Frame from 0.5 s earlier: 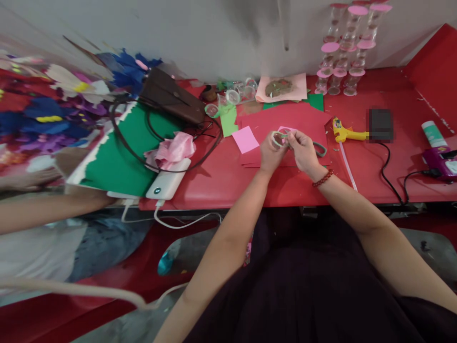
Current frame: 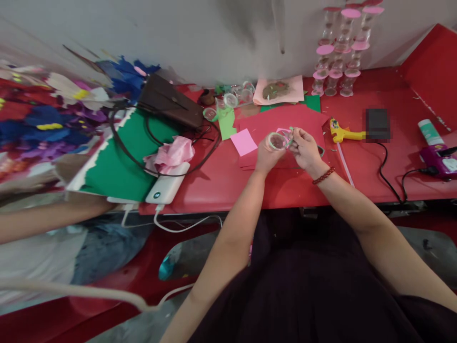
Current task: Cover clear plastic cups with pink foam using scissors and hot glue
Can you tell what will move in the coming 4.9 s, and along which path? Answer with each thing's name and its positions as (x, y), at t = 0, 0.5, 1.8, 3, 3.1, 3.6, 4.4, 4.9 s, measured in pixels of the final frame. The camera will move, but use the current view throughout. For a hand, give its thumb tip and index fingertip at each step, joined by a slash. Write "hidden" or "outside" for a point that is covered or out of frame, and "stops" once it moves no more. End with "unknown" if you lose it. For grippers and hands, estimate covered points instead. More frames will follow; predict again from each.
clear plastic cup: (276, 143) (259, 137) (278, 140) (276, 137) (277, 137) (277, 139) (272, 140) (279, 142)
left hand: (285, 148)/(282, 141) (274, 135)/(261, 132) (275, 130)/(279, 132) (274, 133)/(273, 128) (275, 135)/(274, 128) (272, 134)/(275, 129) (265, 130)/(272, 130) (279, 134)/(282, 134)
right hand: (291, 120)/(295, 135) (288, 122)/(291, 139) (277, 144)/(278, 149) (285, 129)/(288, 140) (285, 127)/(289, 144) (280, 137)/(287, 149) (279, 136)/(284, 142) (283, 142)/(287, 150)

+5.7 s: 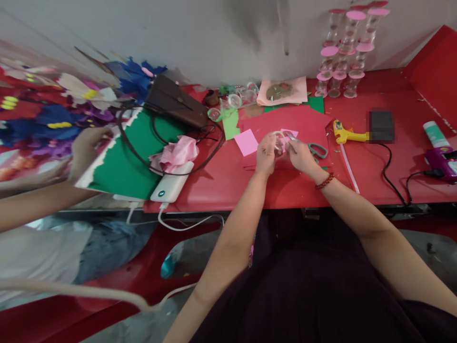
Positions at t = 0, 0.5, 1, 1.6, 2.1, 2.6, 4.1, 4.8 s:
left hand: (275, 131)/(281, 136) (269, 128)/(280, 137) (270, 127)/(280, 139) (269, 127)/(280, 139) (286, 137)/(283, 142) (274, 127)/(280, 146) (281, 130)/(282, 146) (276, 128)/(281, 147)
right hand: (285, 146)/(289, 153) (288, 131)/(295, 143) (276, 145)/(286, 154) (281, 142)/(287, 152) (289, 146)/(286, 153) (285, 146)/(293, 152) (290, 149)/(285, 149) (286, 147)/(285, 151)

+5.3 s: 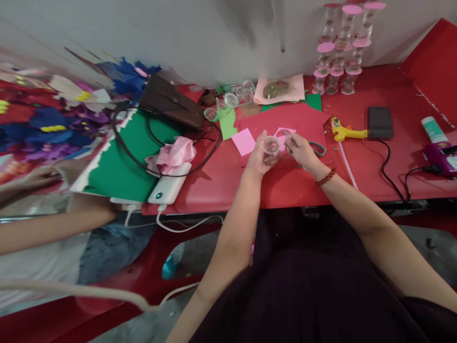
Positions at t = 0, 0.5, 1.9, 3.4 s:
clear plastic cup: (271, 148) hidden (286, 154) (283, 143)
right hand: (281, 138)/(286, 146) (278, 149)/(277, 156) (286, 137)/(289, 145) (292, 124)/(293, 128)

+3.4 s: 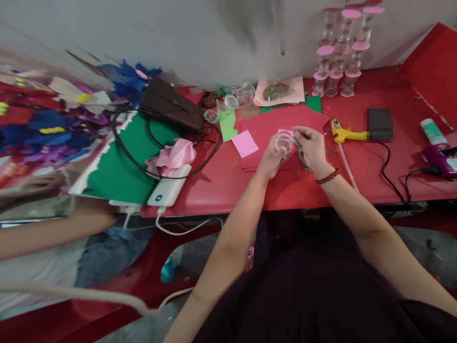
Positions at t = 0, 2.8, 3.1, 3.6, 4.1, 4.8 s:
clear plastic cup: (283, 145) (238, 124) (266, 140) (282, 147) stops
left hand: (288, 137)/(287, 138) (223, 109)/(236, 119) (262, 128)/(268, 135) (276, 136)/(277, 143) (269, 136)/(268, 148) (273, 143)/(276, 148)

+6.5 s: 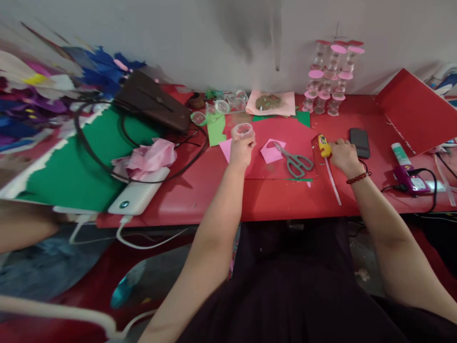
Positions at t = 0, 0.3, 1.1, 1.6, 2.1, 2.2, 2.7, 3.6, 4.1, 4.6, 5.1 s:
clear plastic cup: (243, 132) (258, 135) (273, 132) (279, 138) (282, 142) (282, 143) (282, 142) (282, 142) (280, 141) (279, 139) (278, 138)
yellow hot glue gun: (325, 147) (323, 138) (312, 126) (307, 133) (306, 135) (305, 136) (305, 135) (305, 137) (303, 139) stops
left hand: (257, 134)/(249, 125) (265, 143)/(261, 128) (271, 127)/(267, 126) (277, 135)/(277, 132) (278, 138)/(279, 139) (278, 139)/(279, 140) (278, 138)/(278, 140) (277, 138)/(277, 140) (275, 136)/(274, 141) (274, 133)/(273, 140) (274, 133)/(274, 136)
right hand: (333, 152)/(331, 148) (324, 148)/(324, 140) (307, 133)/(304, 142) (302, 139)/(300, 151) (301, 139)/(300, 154) (301, 140)/(302, 155) (301, 140)/(303, 157) (296, 143)/(303, 157) (294, 146)/(303, 158) (292, 147)/(301, 157) (291, 149)/(293, 153)

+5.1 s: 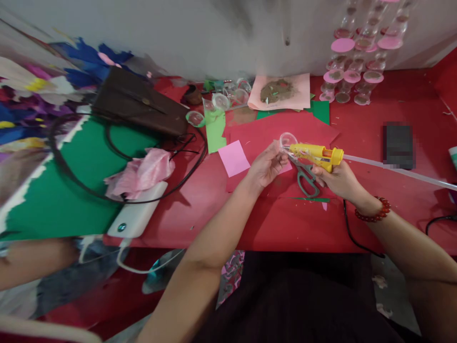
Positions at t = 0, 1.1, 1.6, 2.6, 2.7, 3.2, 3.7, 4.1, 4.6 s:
clear plastic cup: (288, 144) (282, 139) (280, 138) (277, 137) (277, 137) (277, 138) (279, 139) (280, 140) (282, 141)
yellow hot glue gun: (318, 155) (317, 156) (319, 155) (322, 152) (322, 152) (323, 151) (324, 150) stops
left hand: (283, 138)/(283, 142) (274, 133)/(278, 135) (272, 134)/(273, 138) (268, 133)/(275, 131) (269, 132)/(274, 131) (269, 134)/(272, 137) (268, 134)/(274, 134) (270, 133)/(275, 134) (273, 135)/(277, 133)
right hand: (305, 166)/(307, 167) (304, 167)/(302, 162) (306, 167)/(307, 167) (306, 163)/(316, 169) (306, 163)/(319, 170) (308, 162)/(314, 167) (309, 160)/(320, 169) (309, 159)/(320, 170) (310, 158)/(317, 165)

